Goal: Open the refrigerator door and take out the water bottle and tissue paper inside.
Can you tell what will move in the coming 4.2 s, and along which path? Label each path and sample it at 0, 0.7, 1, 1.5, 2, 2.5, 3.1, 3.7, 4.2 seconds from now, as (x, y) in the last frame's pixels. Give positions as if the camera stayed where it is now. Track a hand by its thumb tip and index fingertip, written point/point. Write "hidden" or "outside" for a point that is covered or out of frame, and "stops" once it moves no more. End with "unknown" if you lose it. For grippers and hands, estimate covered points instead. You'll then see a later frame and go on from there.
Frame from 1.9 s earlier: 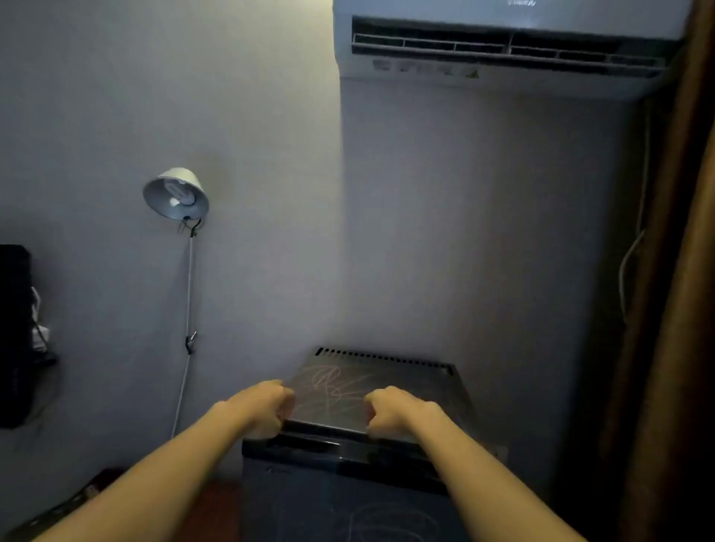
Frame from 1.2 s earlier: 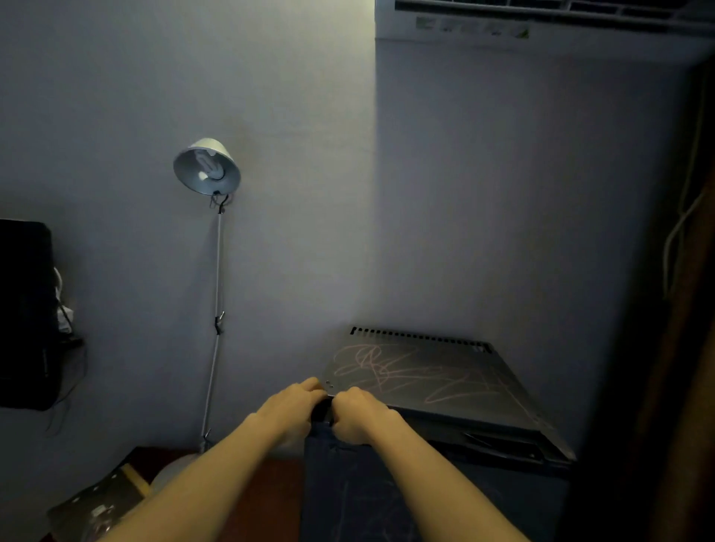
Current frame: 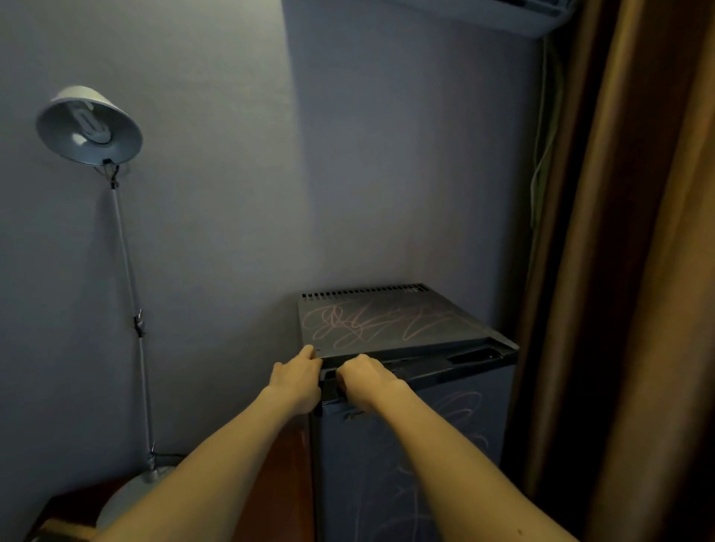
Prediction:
mini refrigerator door: (422, 458) outside outside outside outside stops
water bottle with pale label: hidden (363, 395) (363, 395) (363, 395) (363, 395) (363, 395) (363, 395) (364, 418) (362, 422)
clear water bottle: hidden (390, 392) (390, 392) (390, 392) (390, 392) (390, 392) (390, 392) (389, 405) (391, 407)
bottle with teal label: hidden hidden (431, 388) (431, 388) (431, 388) (431, 388) (431, 388) (426, 398) (425, 405)
left hand: (313, 385)/(319, 369) (427, 479)/(438, 502) outside outside outside (362, 511)/(376, 478) (366, 455)/(364, 434) (390, 379)/(387, 385) (400, 388)/(392, 367)
right hand: (356, 383)/(348, 381) (490, 492)/(513, 515) outside outside outside (444, 491)/(451, 512) (440, 450)/(438, 433) (413, 361)/(411, 367) (408, 367)/(413, 365)

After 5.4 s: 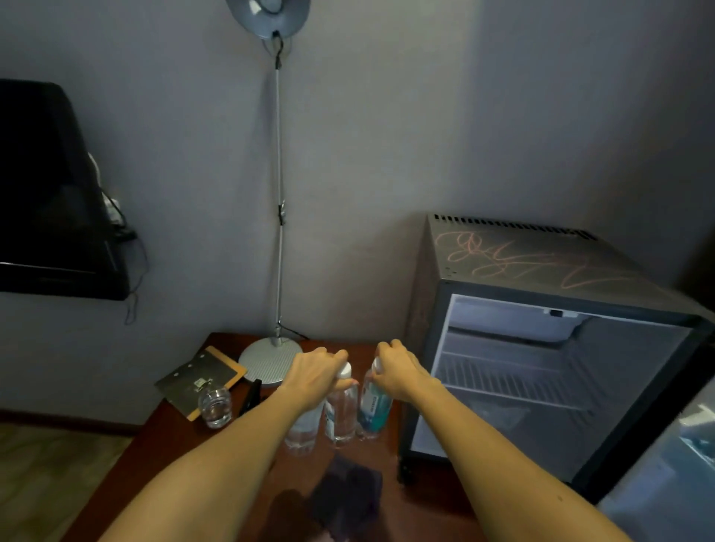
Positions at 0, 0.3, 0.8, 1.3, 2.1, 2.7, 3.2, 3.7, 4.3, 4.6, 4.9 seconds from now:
water bottle with pale label: (304, 422) (304, 399) (317, 391) (315, 404) (313, 396) stops
clear water bottle: (342, 408) (332, 386) (342, 381) (339, 392) stops
bottle with teal label: (375, 402) (357, 383) (363, 382) stops
white tissue paper: (496, 414) (496, 414) (496, 414) (496, 414) (496, 414) (496, 414) (496, 414) (505, 417) (518, 423) (573, 480) (599, 506)
left hand: (356, 377)/(337, 358) (341, 364)/(329, 349) (348, 362)/(338, 349) (347, 370)/(338, 356) (348, 358)/(344, 346) (455, 436)/(455, 424) (497, 440)/(505, 431) (482, 423)/(485, 418) (479, 431)/(492, 415) (526, 475)/(536, 460) (561, 534)/(575, 513)
right hand: (370, 371)/(379, 353) (356, 361)/(358, 345) (363, 361)/(364, 347) (360, 368)/(366, 352) (374, 360)/(374, 335) (528, 456)/(516, 427) (565, 466)/(557, 443) (526, 456)/(521, 437) (545, 465)/(544, 442) outside/(637, 526) outside

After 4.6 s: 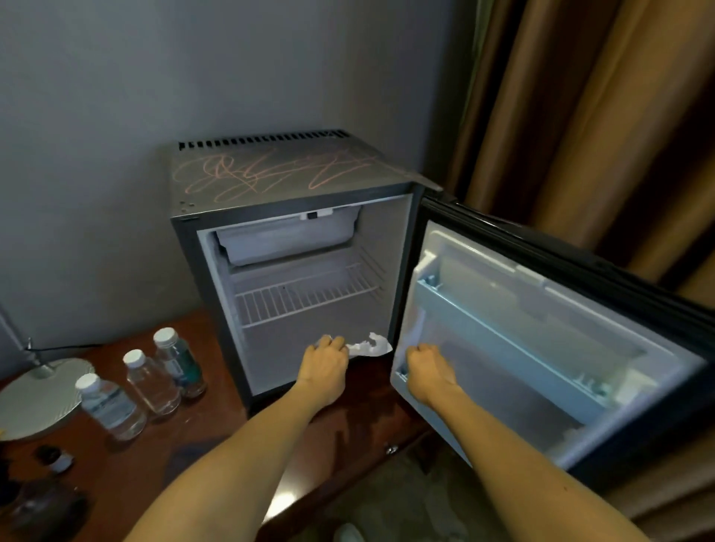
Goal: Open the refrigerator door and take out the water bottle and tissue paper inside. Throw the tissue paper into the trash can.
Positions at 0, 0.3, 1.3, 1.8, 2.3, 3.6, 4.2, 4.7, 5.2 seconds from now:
white tissue paper: (370, 346) (390, 355) (387, 366) (311, 389) (174, 458) outside outside outside outside
white tissue paper: (435, 392) (439, 399) (409, 371) (327, 381) (178, 438) outside outside outside outside
left hand: (336, 363)/(343, 346) (370, 391)/(377, 369) (364, 386)/(373, 367) (285, 406)/(294, 385) (151, 475)/(173, 428) outside outside outside outside
right hand: (415, 370)/(413, 355) (466, 403)/(452, 389) (420, 369)/(421, 361) (336, 387)/(330, 364) (189, 439)/(174, 431) outside outside outside outside

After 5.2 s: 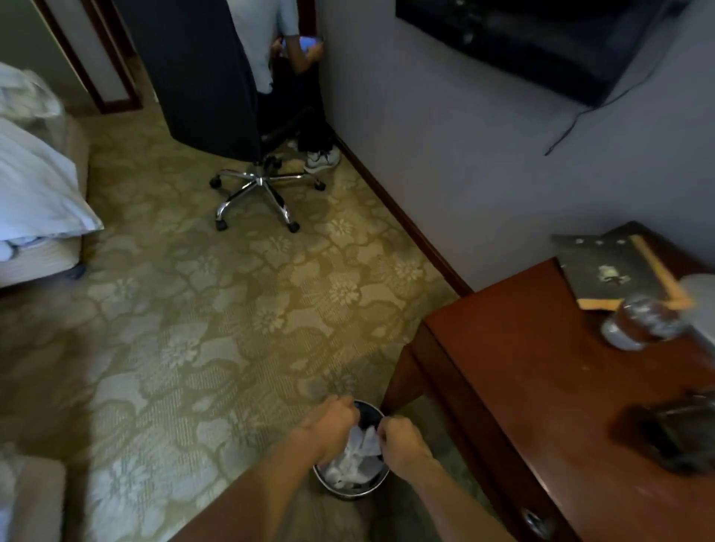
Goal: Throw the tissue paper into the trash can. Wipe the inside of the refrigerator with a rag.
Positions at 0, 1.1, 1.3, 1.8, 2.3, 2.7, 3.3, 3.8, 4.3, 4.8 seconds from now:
left hand: (342, 426)/(351, 417) outside outside unknown
right hand: (387, 434)/(383, 428) outside unknown

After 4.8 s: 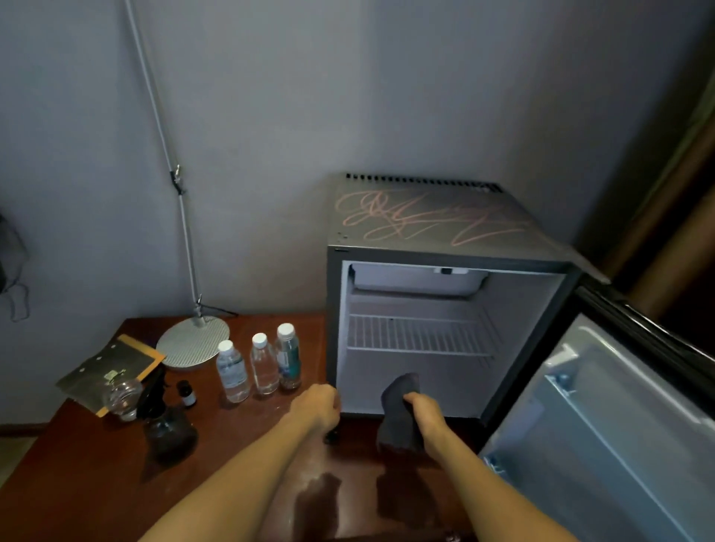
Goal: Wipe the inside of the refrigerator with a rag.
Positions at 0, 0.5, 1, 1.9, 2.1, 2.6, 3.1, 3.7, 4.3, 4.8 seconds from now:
dark purple rag: (399, 416) (453, 317) (353, 300) (356, 294) (364, 278) hidden hidden (392, 270) (495, 278) (501, 277)
left hand: (333, 409)/(336, 411) (327, 355)/(320, 356) (345, 341)/(330, 321) (344, 321)/(324, 307) (345, 309)/(325, 290) (343, 312)/(326, 294) (343, 320)/(328, 302) (335, 321)/(323, 306) (341, 320)/(329, 305) (334, 313)/(328, 298)
right hand: (403, 398)/(400, 406) (448, 330)/(448, 331) (354, 288)/(347, 288) (364, 277)/(337, 286) (379, 261)/(361, 251) (379, 261)/(380, 264) (478, 256)/(477, 242) (401, 266)/(396, 250) (519, 282)/(506, 259) (523, 271)/(521, 256)

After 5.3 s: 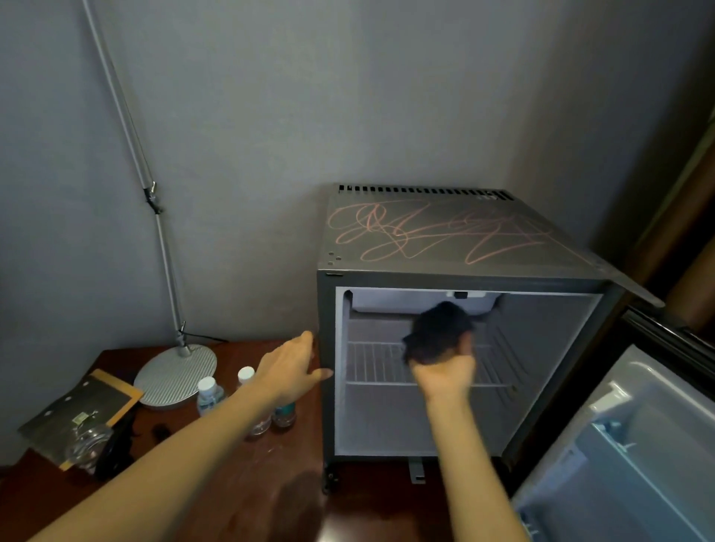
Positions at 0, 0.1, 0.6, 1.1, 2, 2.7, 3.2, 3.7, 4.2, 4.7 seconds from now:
dark purple rag: (437, 332) (377, 326) (350, 335) (354, 343) (409, 316) (444, 348) (404, 350) (416, 365) (496, 340) (493, 315)
left hand: (332, 366)/(317, 347) (331, 367)/(315, 348) (335, 379)/(307, 365) (332, 402)/(301, 409) (344, 378)/(319, 366) (342, 385)/(315, 372) (344, 385)/(317, 364) (342, 384)/(315, 369) (343, 384)/(317, 367) (343, 385)/(318, 364)
right hand: (454, 328)/(438, 317) (388, 317)/(369, 311) (353, 323)/(339, 332) (353, 327)/(335, 342) (397, 321)/(391, 315) (442, 348)/(440, 341) (384, 357)/(383, 344) (410, 420)/(401, 379) (514, 335)/(511, 337) (503, 314)/(500, 308)

